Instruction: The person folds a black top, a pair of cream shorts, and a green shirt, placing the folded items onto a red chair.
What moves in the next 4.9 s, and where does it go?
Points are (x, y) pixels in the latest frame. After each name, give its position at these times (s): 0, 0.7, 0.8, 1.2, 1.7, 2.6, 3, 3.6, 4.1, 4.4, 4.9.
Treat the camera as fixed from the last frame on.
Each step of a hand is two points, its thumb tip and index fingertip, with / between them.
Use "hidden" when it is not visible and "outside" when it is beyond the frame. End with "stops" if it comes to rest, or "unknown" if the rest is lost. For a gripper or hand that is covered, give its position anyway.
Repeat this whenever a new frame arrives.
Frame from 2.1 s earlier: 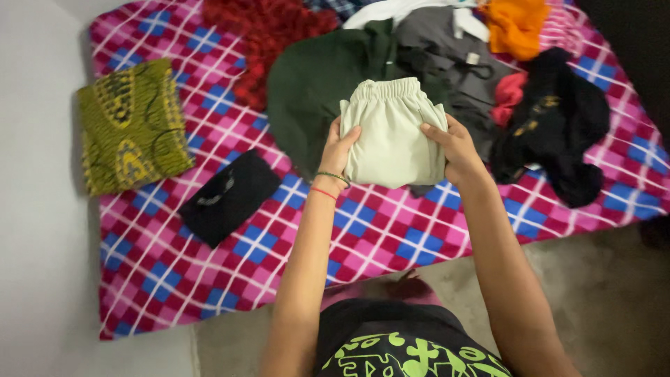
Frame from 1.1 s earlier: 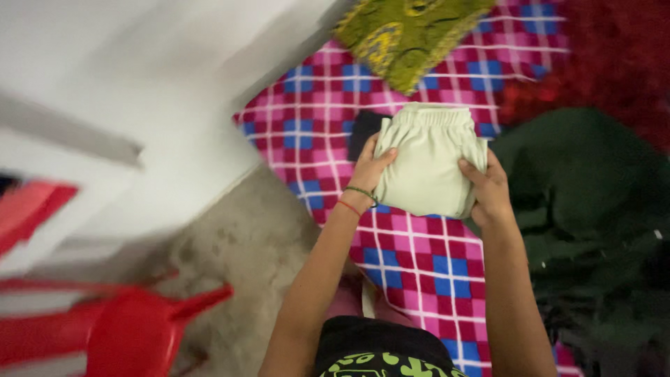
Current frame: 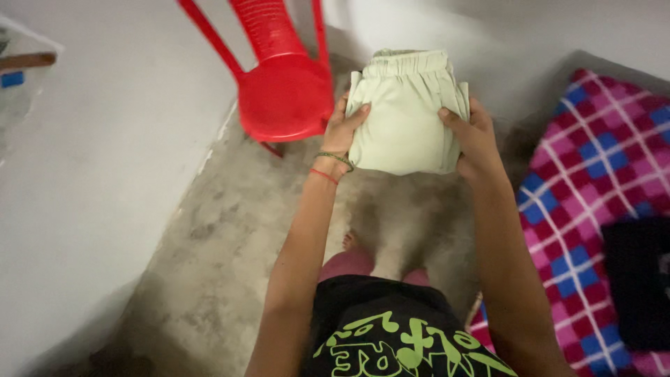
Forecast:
cream shorts: (406, 113) (302, 110) (299, 116) (292, 133) (279, 115) (222, 131) stops
black top with beaded neckline: (641, 283) (641, 283) (641, 283) (641, 283) (641, 283) (641, 283) (641, 283) (641, 283) (641, 283) (635, 159) (635, 159)
left hand: (368, 106)/(363, 89) (243, 102)/(237, 91) (242, 105)/(235, 95) (243, 110)/(240, 105) (237, 98)/(227, 84) (243, 229)/(241, 235) (290, 167)/(290, 174) (574, 167)/(576, 169) (608, 141)/(607, 142) (609, 123)/(613, 113) (619, 128)/(608, 124)
right hand: (440, 110)/(444, 91) (289, 87)/(291, 71) (283, 91)/(285, 77) (274, 98)/(276, 90) (265, 85)/(274, 75) (333, 212)/(335, 208) (434, 221)/(435, 220) (596, 222)/(599, 217) (636, 203)/(640, 203) (652, 199)/(664, 204) (665, 184)/(666, 191)

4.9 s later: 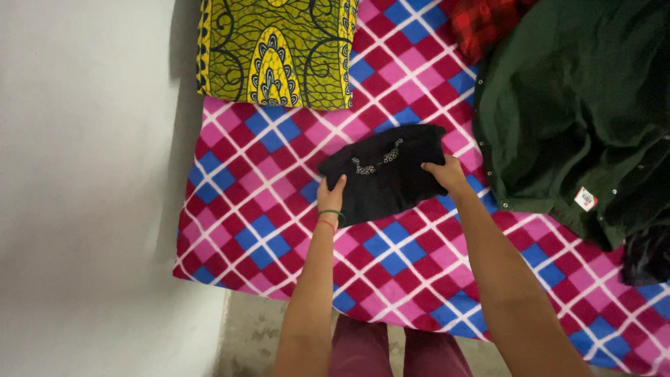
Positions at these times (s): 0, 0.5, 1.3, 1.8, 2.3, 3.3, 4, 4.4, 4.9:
black top with beaded neckline: (384, 174) (383, 193) outside outside outside outside outside stops
left hand: (344, 178)/(334, 175) (326, 200)/(311, 192) outside outside outside outside outside outside outside
right hand: (423, 164)/(428, 157) (434, 177)/(435, 161) (340, 336)/(329, 318) outside outside outside outside outside outside

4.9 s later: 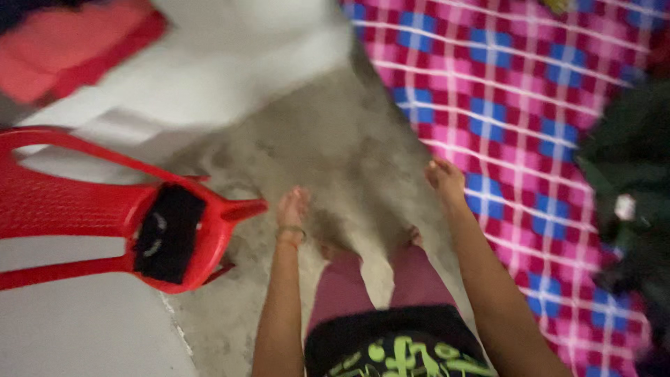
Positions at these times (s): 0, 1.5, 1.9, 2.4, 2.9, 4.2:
dark green button-up shirt: (633, 168) (633, 168) outside outside outside outside
left hand: (296, 192)/(300, 187) (627, 5)/(624, 10) (591, 32)/(602, 20) outside outside outside
right hand: (434, 163)/(434, 158) (661, 72)/(662, 74) (606, 92)/(634, 102) outside outside outside

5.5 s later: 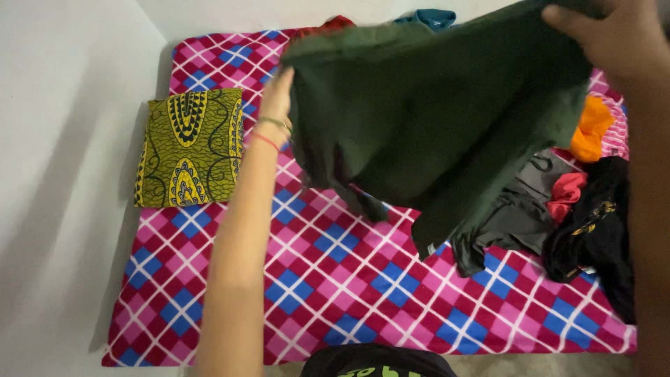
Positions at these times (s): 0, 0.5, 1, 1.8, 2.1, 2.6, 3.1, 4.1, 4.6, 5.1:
dark green button-up shirt: (429, 120) (387, 108) (379, 177) (376, 193) (373, 188) (381, 184) (376, 185) (378, 168) (369, 173) (386, 181)
left hand: (289, 68)/(290, 65) (288, 77)/(297, 74) (336, 239)/(343, 227) (335, 253)/(323, 250) (347, 241)/(334, 232) (363, 238)/(368, 240) (345, 210)/(339, 210) (302, 141)/(301, 139) (292, 144)/(282, 134) (351, 141)/(338, 131)
right hand: (557, 16)/(573, 2) (507, 99)/(504, 92) (437, 249)/(433, 240) (394, 258)/(406, 248) (407, 277)/(420, 266) (359, 262)/(367, 247) (374, 253)/(379, 240) (349, 238)/(352, 230) (340, 272)/(348, 275) (364, 266)/(362, 267)

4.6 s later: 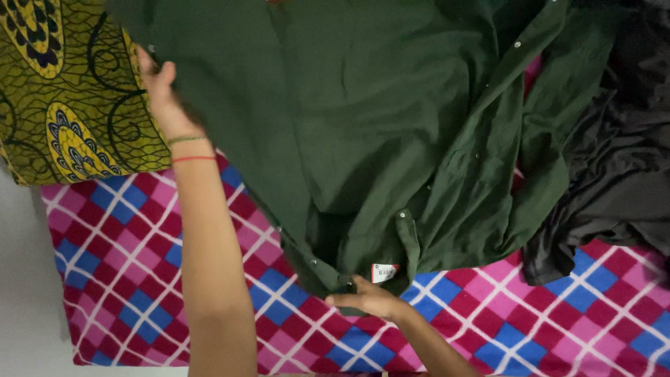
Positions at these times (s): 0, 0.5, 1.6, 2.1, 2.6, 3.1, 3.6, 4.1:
dark green button-up shirt: (372, 120) (409, 126) (399, 128) (399, 134) (399, 138) (402, 129) (399, 126) (386, 130)
left hand: (177, 64)/(147, 31) (324, 22)/outside (410, 295)/(402, 272) (427, 224)/(413, 199) (415, 215)/(408, 203) (436, 186)/(427, 180) (434, 192)/(427, 190) (404, 181)/(403, 179)
right hand: (331, 303)/(343, 280) (368, 270)/(364, 264) (427, 267)/(435, 250) (472, 221)/(495, 200) (491, 233)/(504, 219) (488, 106)/(498, 98) (525, 35)/(523, 35) (412, 47)/(416, 23)

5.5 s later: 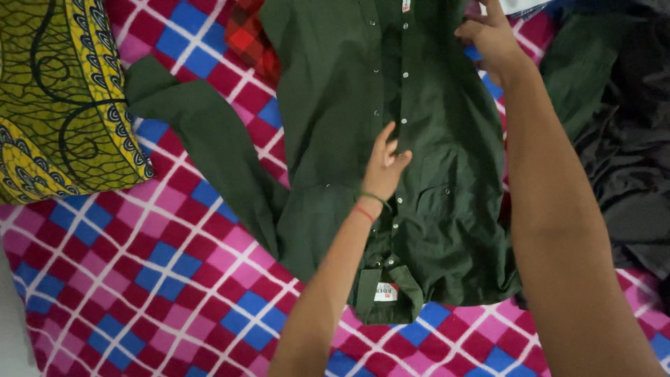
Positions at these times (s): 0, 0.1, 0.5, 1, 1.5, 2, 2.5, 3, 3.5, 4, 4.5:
left hand: (409, 155)/(394, 126) (405, 143)/(397, 115) (411, 142)/(410, 124) (414, 146)/(409, 115) (402, 145)/(405, 122) (390, 127)/(387, 101) (376, 115)/(376, 97) (386, 141)/(386, 129) (388, 63)/(377, 49) (375, 52)/(372, 48) (405, 57)/(401, 50)
right hand: (460, 35)/outside (458, 29)/outside (480, 14)/(488, 2) (482, 51)/outside (490, 159)/(527, 132) (424, 130)/(428, 116) (416, 119)/(420, 113) (408, 138)/(414, 137) (415, 55)/(419, 47) (411, 50)/(419, 45) (417, 46)/(423, 44)

